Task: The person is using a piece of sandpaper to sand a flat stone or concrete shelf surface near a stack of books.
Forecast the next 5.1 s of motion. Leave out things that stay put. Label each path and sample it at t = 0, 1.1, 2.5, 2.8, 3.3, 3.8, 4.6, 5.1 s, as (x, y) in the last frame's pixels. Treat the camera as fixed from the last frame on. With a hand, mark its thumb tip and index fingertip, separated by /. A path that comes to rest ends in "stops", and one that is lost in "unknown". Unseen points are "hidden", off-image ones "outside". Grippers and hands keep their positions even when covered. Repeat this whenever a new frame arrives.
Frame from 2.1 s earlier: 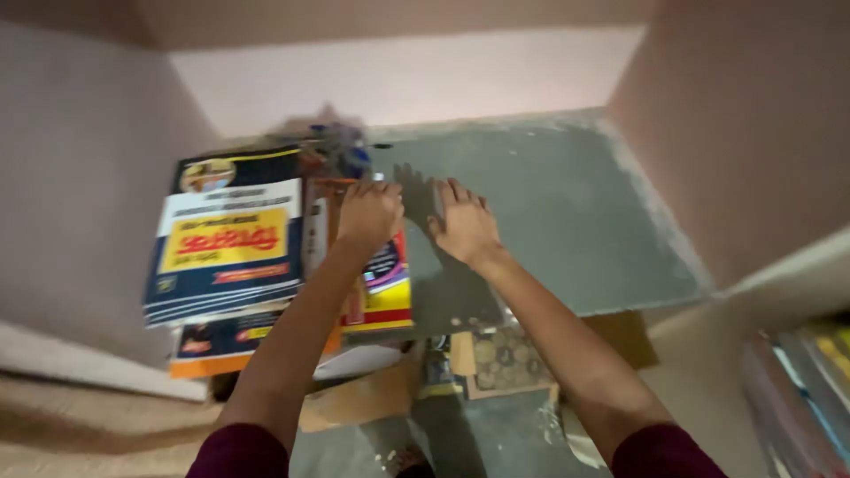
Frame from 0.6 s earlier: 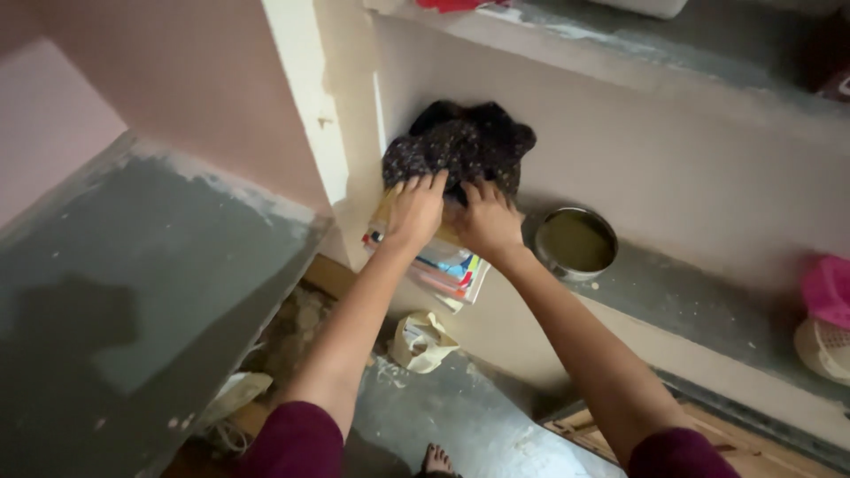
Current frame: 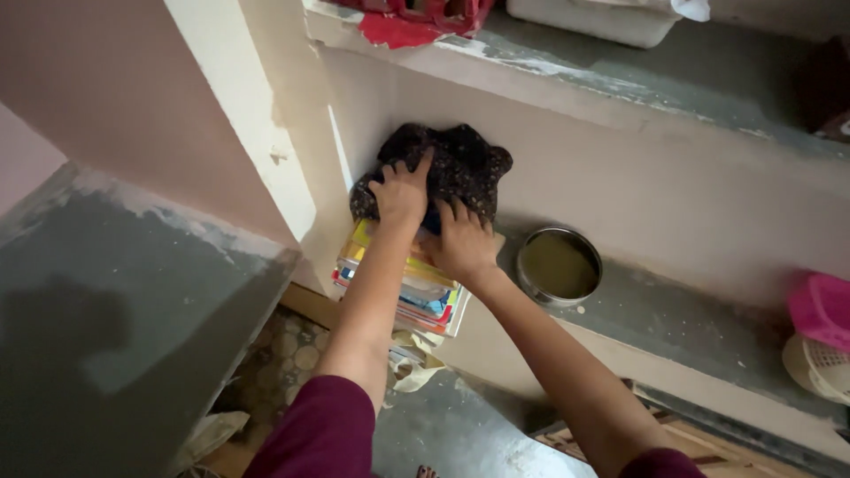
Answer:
dark patterned cloth: (436, 173) (244, 209) outside outside outside outside hidden hidden
left hand: (417, 179)/(428, 149) (179, 231)/(156, 189) outside outside unknown
right hand: (424, 240)/(441, 196) (288, 198)/(285, 171) outside outside outside outside (357, 251)/(365, 230) (465, 241)/(467, 224)

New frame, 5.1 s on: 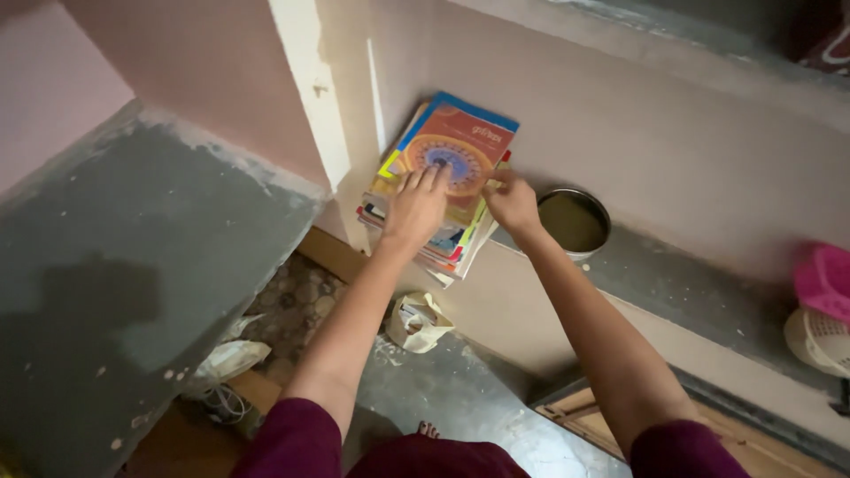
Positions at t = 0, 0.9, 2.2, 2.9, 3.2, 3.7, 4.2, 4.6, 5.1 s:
olive green cloth-like sheet: (571, 222) (571, 222) (571, 222) (584, 229) (589, 238) (573, 240) (573, 235) (574, 231) hidden
left hand: (441, 192)/(443, 166) (487, 217)/(483, 191) (583, 219)/(585, 200) (597, 222)/(593, 219) (610, 215)/(611, 205) (584, 237)/(577, 221) (570, 234)/(568, 237) (582, 192)/(581, 205) (586, 196)/(593, 199)
right hand: (487, 188)/(489, 175) (547, 238)/(560, 218) (605, 242)/(608, 233) (608, 239)/(619, 212) (603, 243)/(613, 217) (593, 247)/(605, 219) (584, 240)/(592, 229) (601, 207)/(593, 205) (606, 195)/(599, 196)

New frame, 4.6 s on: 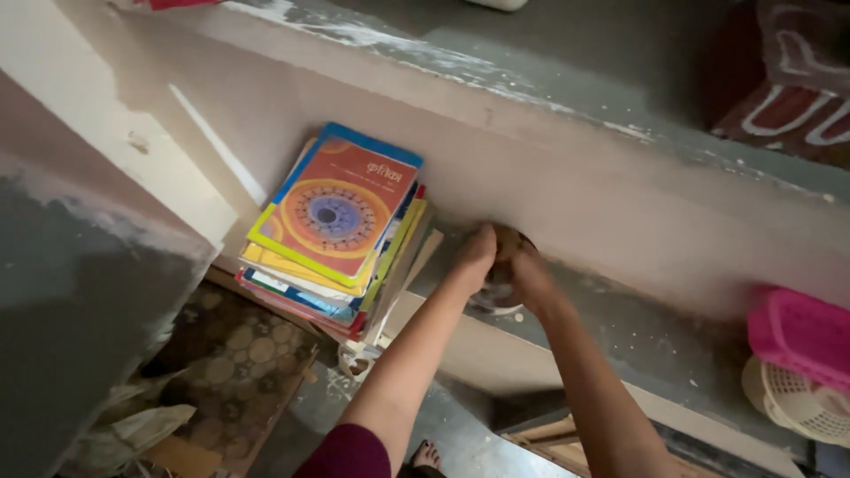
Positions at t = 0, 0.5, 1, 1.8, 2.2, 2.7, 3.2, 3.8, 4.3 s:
olive green cloth-like sheet: (502, 252) hidden hidden hidden hidden hidden hidden (511, 253) (528, 223)
left hand: (486, 224)/(492, 236) (496, 226)/(508, 227) (519, 230)/(507, 239) (487, 220)/(499, 236) (488, 221)/(500, 236) (497, 218)/(511, 236) (519, 223)/(512, 241) (518, 217)/(524, 222) (506, 194)/(517, 208)
right hand: (502, 248)/(500, 240) (509, 233)/(507, 229) (519, 231)/(507, 235) (508, 217)/(503, 242) (514, 220)/(507, 236) (523, 216)/(509, 227) (534, 217)/(520, 225) (533, 226)/(517, 236) (572, 212)/(551, 214)

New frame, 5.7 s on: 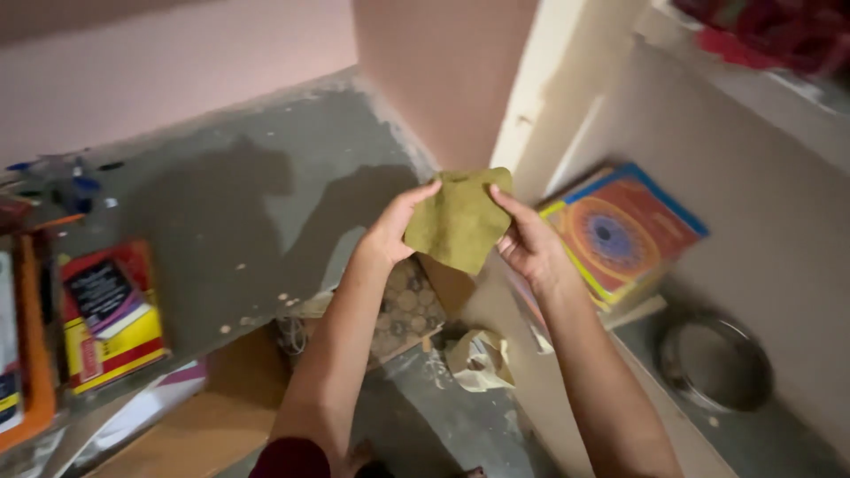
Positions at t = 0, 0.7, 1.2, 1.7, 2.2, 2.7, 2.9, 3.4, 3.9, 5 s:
olive green cloth-like sheet: (460, 219) (308, 186) (322, 200) (326, 194) (324, 196) (360, 163) (364, 149) (358, 130) (361, 133) (349, 116)
left hand: (436, 182)/(455, 188) (297, 161)/(297, 152) (325, 223)/(324, 227) (322, 221)/(315, 197) (299, 222)/(298, 200) (313, 224)/(311, 206) (315, 226)/(313, 214) (321, 218)/(317, 213) (338, 157)/(307, 130) (335, 166)/(302, 134)
right hand: (497, 190)/(480, 189) (355, 194)/(359, 193) (357, 210)/(358, 205) (326, 201)/(320, 184) (308, 222)/(307, 196) (326, 170)/(346, 147) (332, 154)/(352, 133) (337, 131)/(354, 116) (340, 136)/(358, 117) (335, 112)/(346, 103)

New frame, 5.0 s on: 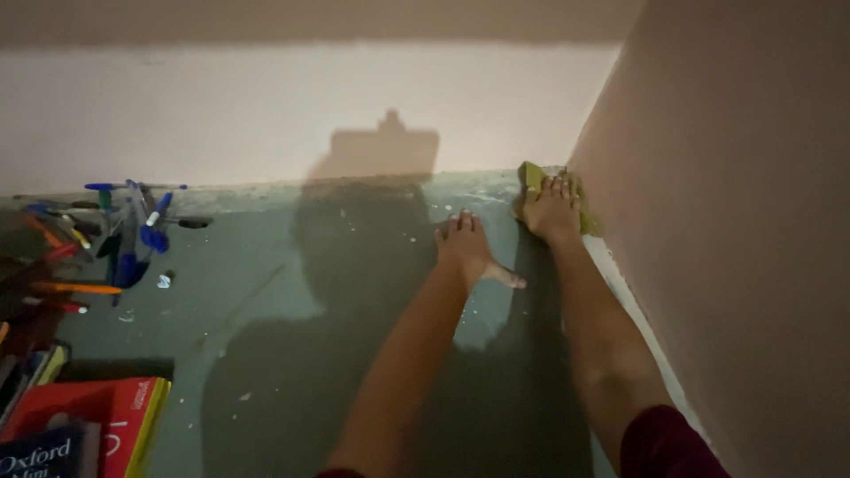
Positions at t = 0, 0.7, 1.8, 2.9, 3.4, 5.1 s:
olive green cloth-like sheet: (551, 197) (551, 187) (569, 258) outside outside outside
left hand: (519, 292)/(473, 214) (518, 290)/(471, 214) (602, 281)/(585, 246) outside outside/(641, 411) outside/(397, 453)
right hand: (532, 187)/(551, 174) (539, 183)/(551, 164) (559, 283)/(573, 245) outside outside/(699, 458) outside

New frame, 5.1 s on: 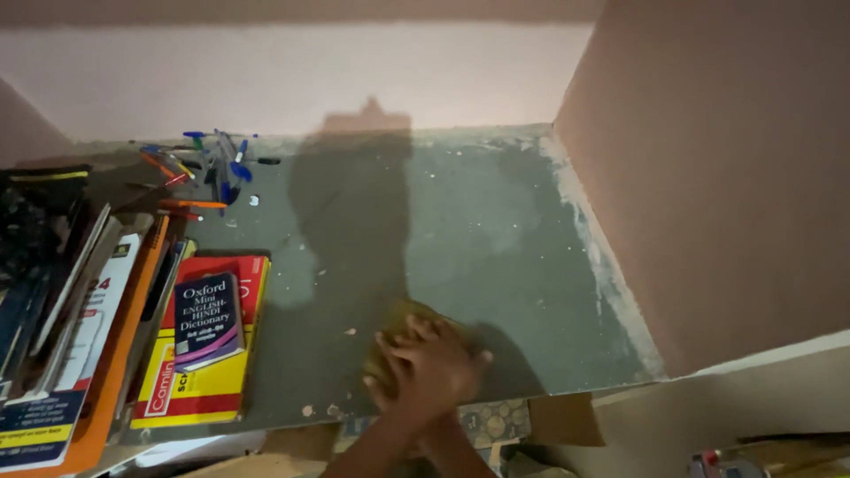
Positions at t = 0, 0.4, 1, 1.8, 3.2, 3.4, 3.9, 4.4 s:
olive green cloth-like sheet: (418, 343) (525, 319) (520, 193) (522, 163) (514, 152) (517, 151) (444, 163) (381, 170)
left hand: (486, 353)/(438, 320) (459, 352)/(499, 298) (473, 205)/(503, 176) (551, 174)/(539, 152) (536, 171)/(549, 151) (543, 167)/(549, 149) (466, 163)/(467, 149) (405, 160)/(374, 149)
right hand: (350, 410)/(375, 346) (430, 407)/(460, 340) (475, 206)/(500, 169) (480, 171)/(506, 144) (551, 168)/(562, 157) (552, 168)/(560, 142) (502, 183)/(507, 158) (492, 185)/(498, 163)

